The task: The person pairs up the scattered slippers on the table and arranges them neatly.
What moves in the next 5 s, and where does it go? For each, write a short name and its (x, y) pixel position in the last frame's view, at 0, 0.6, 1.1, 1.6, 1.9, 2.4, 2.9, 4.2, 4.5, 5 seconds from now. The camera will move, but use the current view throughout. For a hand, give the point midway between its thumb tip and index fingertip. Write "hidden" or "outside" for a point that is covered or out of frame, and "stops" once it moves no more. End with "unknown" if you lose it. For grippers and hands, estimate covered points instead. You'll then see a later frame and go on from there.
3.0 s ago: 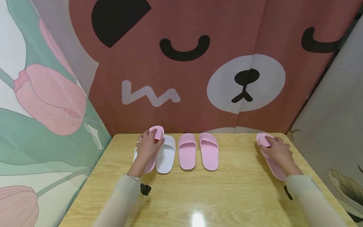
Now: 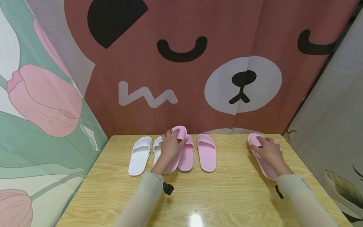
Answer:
pink slipper: (175, 149) (182, 149) (185, 149) (188, 150) (190, 150) (194, 151) (197, 151) (208, 152) (211, 153) (216, 153)
left hand: (184, 134) (190, 134) (194, 134) (196, 135) (198, 135) (203, 136) (206, 137) (216, 138) (219, 139) (225, 138)

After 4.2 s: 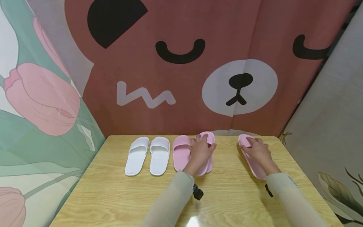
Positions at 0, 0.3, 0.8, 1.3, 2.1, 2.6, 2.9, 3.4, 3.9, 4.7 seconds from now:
pink slipper: (205, 153) (208, 154) (213, 154) (217, 154) (222, 155) (226, 156) stops
left hand: (213, 139) (216, 140) (221, 140) (225, 140) (231, 141) (234, 142) (235, 143) (235, 144) (234, 145) (234, 147)

